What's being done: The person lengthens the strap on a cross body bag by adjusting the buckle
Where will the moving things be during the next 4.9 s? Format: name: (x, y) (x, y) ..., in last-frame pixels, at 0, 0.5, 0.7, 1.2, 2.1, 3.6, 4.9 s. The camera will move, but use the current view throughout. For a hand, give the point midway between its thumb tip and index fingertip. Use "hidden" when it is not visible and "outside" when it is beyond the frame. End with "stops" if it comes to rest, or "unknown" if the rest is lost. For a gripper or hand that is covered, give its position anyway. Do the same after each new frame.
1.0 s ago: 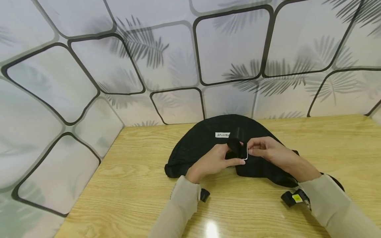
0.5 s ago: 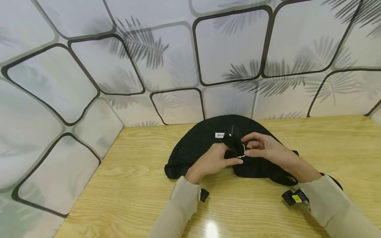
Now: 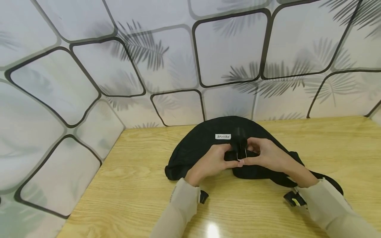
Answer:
left hand: (241, 158) (237, 156) (236, 156) (230, 157) (213, 160) (257, 157) (256, 151)
right hand: (240, 156) (245, 154) (249, 154) (260, 155) (268, 156) (260, 153) (265, 153)

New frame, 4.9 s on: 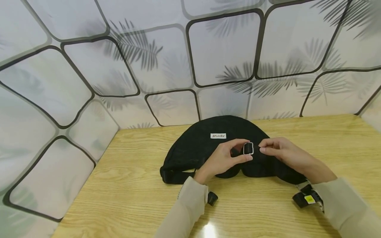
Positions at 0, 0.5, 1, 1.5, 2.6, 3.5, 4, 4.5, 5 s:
left hand: (250, 150) (255, 155) (250, 149) (255, 160) (254, 160) (248, 160) (249, 155) (247, 157) (239, 156)
right hand: (259, 151) (255, 152) (260, 156) (257, 155) (258, 152) (248, 150) (251, 153) (260, 156) (272, 155)

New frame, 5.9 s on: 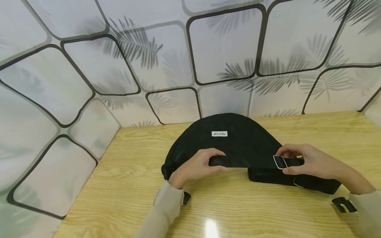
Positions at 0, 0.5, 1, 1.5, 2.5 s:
left hand: (226, 163) (226, 169) (229, 174) (239, 176) (209, 178)
right hand: (279, 163) (283, 169) (302, 175) (317, 181) (323, 176)

